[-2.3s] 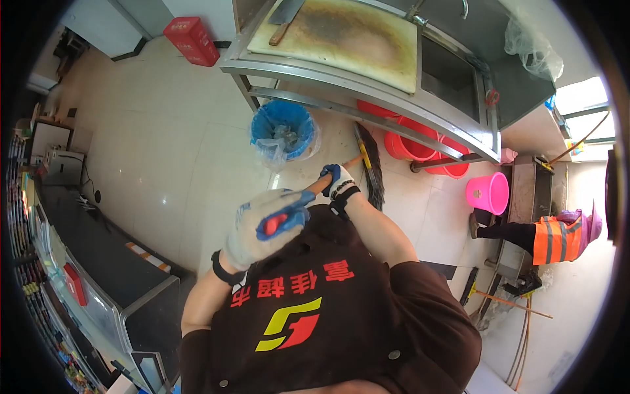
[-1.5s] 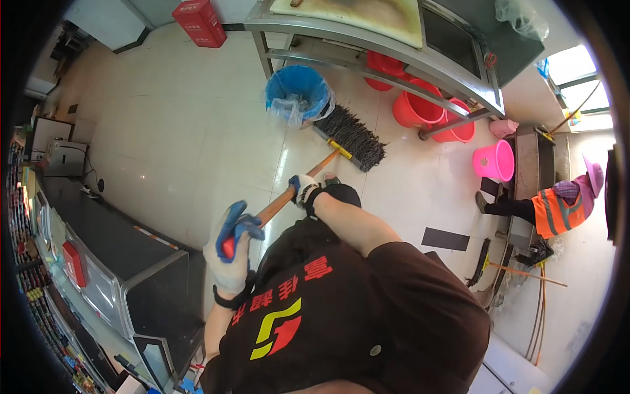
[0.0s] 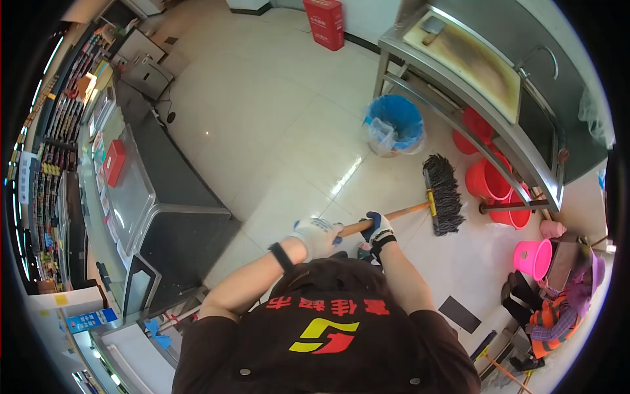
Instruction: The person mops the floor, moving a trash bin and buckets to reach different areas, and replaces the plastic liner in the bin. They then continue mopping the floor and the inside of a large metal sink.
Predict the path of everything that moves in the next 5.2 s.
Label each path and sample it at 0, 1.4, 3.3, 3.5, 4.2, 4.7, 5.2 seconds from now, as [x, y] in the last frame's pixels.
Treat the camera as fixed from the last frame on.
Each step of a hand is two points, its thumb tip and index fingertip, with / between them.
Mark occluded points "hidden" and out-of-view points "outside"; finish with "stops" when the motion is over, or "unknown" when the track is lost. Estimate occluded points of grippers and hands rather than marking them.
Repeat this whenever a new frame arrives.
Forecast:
wide string mop with red-tipped wooden handle: [402, 213] [267, 35] outside outside outside outside outside
left hand: [337, 242]/[338, 230] [216, 53]/[221, 50] outside outside outside stops
right hand: [370, 211]/[370, 216] [257, 61]/[255, 61] [248, 3]/[252, 3] outside/[252, 1] [205, 35]/[204, 40] [202, 36]/[208, 38] outside/[260, 1]

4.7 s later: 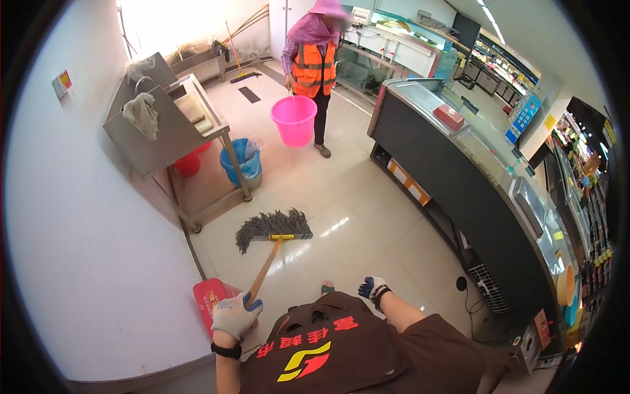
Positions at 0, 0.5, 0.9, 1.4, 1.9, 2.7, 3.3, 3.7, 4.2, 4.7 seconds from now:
wide string mop with red-tipped wooden handle: [269, 260] [275, 266] [267, 288] [291, 227] [322, 181] [321, 171] [292, 107] [266, 82] [241, 68] [216, 68]
left hand: [262, 306]/[249, 298] [263, 345]/[255, 333] [233, 380]/[223, 366] [269, 287]/[263, 273] [313, 214]/[304, 213] [263, 217]/[261, 221] [264, 175]/[262, 182] [261, 104]/[258, 108] [249, 67]/[250, 71] [225, 66]/[225, 69]
right hand: [367, 276]/[360, 281] [254, 302]/[257, 304] [240, 335]/[244, 338] [265, 266]/[267, 268] [326, 208]/[327, 207] [363, 212]/[365, 211] [327, 114]/[328, 117] [284, 86]/[285, 89] [246, 78]/[247, 80] [222, 73]/[222, 75]

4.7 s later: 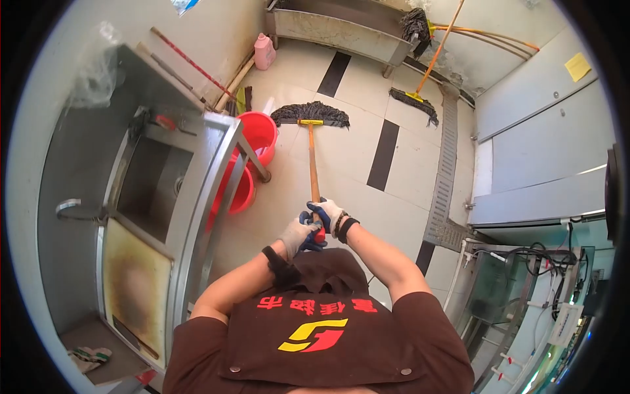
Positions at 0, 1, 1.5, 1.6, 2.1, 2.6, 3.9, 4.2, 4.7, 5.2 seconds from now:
wide string mop with red-tipped wooden handle: [313, 163] [301, 73] [297, 84] [302, 64] [327, 33] [310, 77] [348, 88] [326, 114] [396, 120] [433, 87]
left hand: [319, 224]/[315, 218] [298, 107]/[287, 109] [273, 121]/[265, 123] [287, 86]/[283, 89] [321, 48]/[317, 49] [256, 95]/[254, 89] [284, 73]/[284, 68] [234, 76]/[242, 73] [344, 100]/[345, 96] [416, 62]/[409, 60]
right hand: [307, 203]/[308, 204] [285, 108]/[286, 111] [273, 122]/[273, 124] [283, 95]/[283, 96] [314, 50]/[316, 52] [274, 105]/[276, 109] [304, 104]/[304, 108] [273, 119]/[270, 123] [359, 127]/[357, 131] [427, 97]/[425, 100]

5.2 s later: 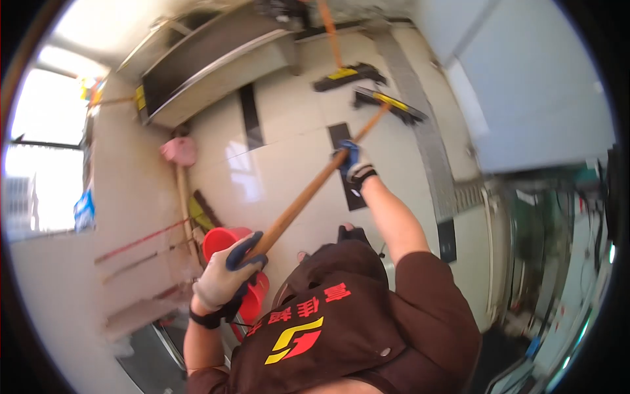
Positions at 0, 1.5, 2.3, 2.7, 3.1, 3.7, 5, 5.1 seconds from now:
wide string mop with red-tipped wooden handle: [335, 164] [136, 72] [173, 116] stops
wide string mop with plain wooden handle: [333, 41] [333, 41] [333, 41] [333, 41] outside [287, 23] [398, 43] [408, 51]
left hand: [259, 261]/[255, 235] [89, 205]/[96, 206] [128, 93]/[127, 87] [168, 68]/[170, 63] [183, 45]/[181, 47] outside outside outside
right hand: [344, 142]/[344, 145] [137, 98]/[139, 99] [255, 56]/[256, 63] outside outside outside [386, 8]/[384, 9] [399, 13]/[397, 15]

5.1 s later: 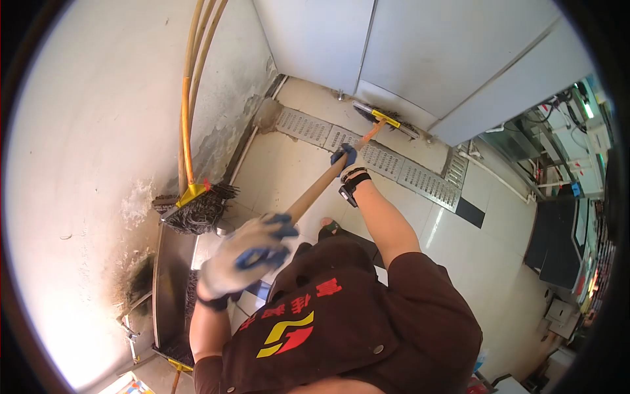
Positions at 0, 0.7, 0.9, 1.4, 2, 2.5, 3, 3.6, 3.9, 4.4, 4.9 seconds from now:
wide string mop with plain wooden handle: [352, 151] [317, 168] [299, 191] [276, 275] [341, 193] [357, 197] [274, 262] [352, 249] [424, 241] [409, 252] [297, 275]
left hand: [278, 262]/[286, 245] [298, 228]/[293, 218] [282, 280]/[275, 266] [249, 383]/[240, 368] [262, 308]/[261, 284] [315, 265]/[311, 245] [218, 357]/[212, 338] [234, 364]/[233, 339] [399, 306]/[396, 291] [373, 310]/[375, 292] [238, 363]/[241, 347]
right hand: [338, 145]/[341, 151] [294, 193]/[295, 196] [279, 229]/[280, 231] [258, 293]/[260, 297] [307, 209]/[307, 212] [329, 216]/[331, 221] [252, 265]/[254, 267] [310, 257]/[310, 259] [398, 233]/[394, 237] [379, 255]/[376, 260] [269, 268]/[269, 272]

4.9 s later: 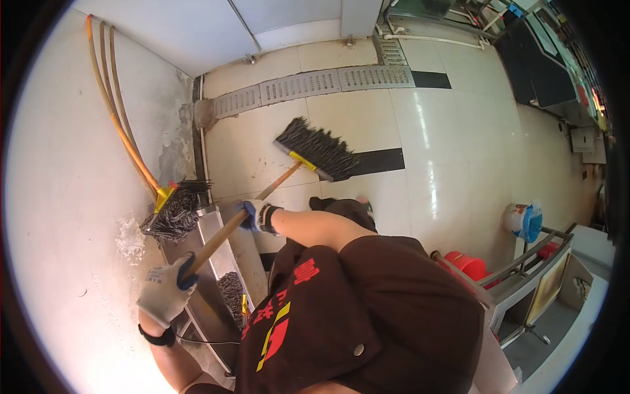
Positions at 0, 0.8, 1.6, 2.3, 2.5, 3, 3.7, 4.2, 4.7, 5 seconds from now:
wide string mop with plain wooden handle: [265, 194] [438, 209] [402, 222] [252, 209] [263, 194] [344, 131] [251, 159] [227, 178] [294, 177] [362, 162]
left hand: [196, 279]/[192, 256] [383, 280]/[384, 248] [347, 267]/[357, 247] [158, 292]/[166, 271] [149, 318]/[146, 286] [302, 204]/[292, 181] [238, 246]/[228, 231] [282, 216]/[264, 221] [390, 196]/[369, 206] [469, 174]/[453, 186]
right hand: [238, 204]/[241, 207] [390, 192]/[389, 196] [364, 212]/[365, 215] [220, 205]/[223, 210] [217, 200]/[219, 206] [314, 143]/[313, 150] [251, 178]/[257, 177] [251, 197]/[255, 196] [314, 190]/[323, 190] [376, 181]/[378, 179]

